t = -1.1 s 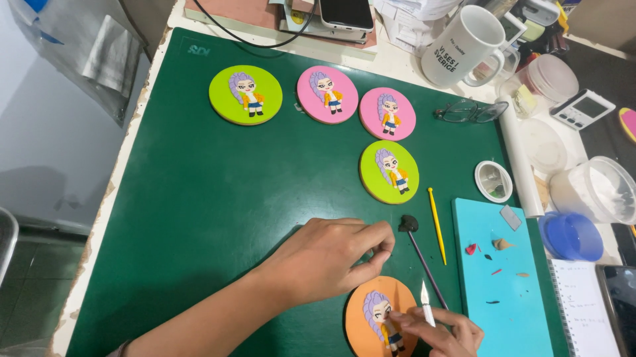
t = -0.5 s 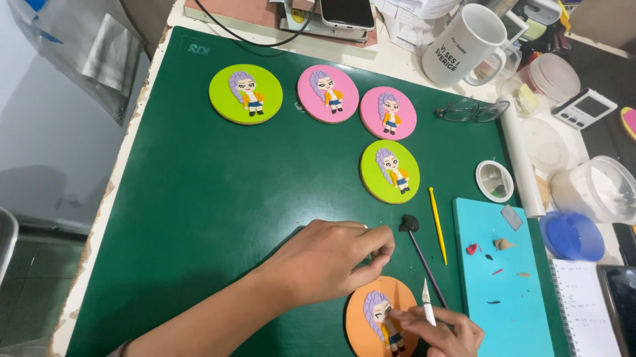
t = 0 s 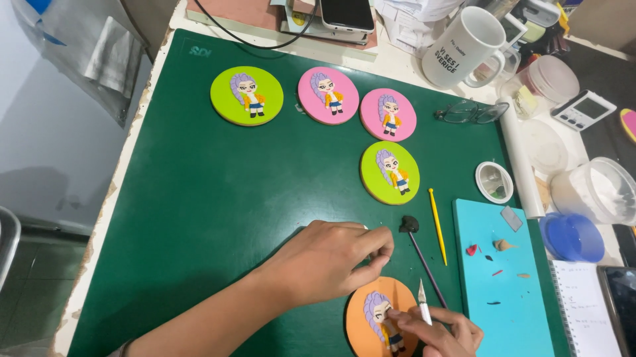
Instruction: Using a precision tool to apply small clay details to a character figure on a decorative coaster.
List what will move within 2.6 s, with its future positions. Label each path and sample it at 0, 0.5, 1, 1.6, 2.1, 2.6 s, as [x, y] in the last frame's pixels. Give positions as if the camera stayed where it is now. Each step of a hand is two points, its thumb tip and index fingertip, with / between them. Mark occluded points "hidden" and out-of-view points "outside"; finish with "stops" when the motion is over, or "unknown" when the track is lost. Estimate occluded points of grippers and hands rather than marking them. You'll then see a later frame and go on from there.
right hand: [422, 329]/[395, 315] [423, 334]/[396, 317] [422, 333]/[396, 318] [415, 340]/[401, 325] [412, 339]/[403, 321] [419, 332]/[396, 319]

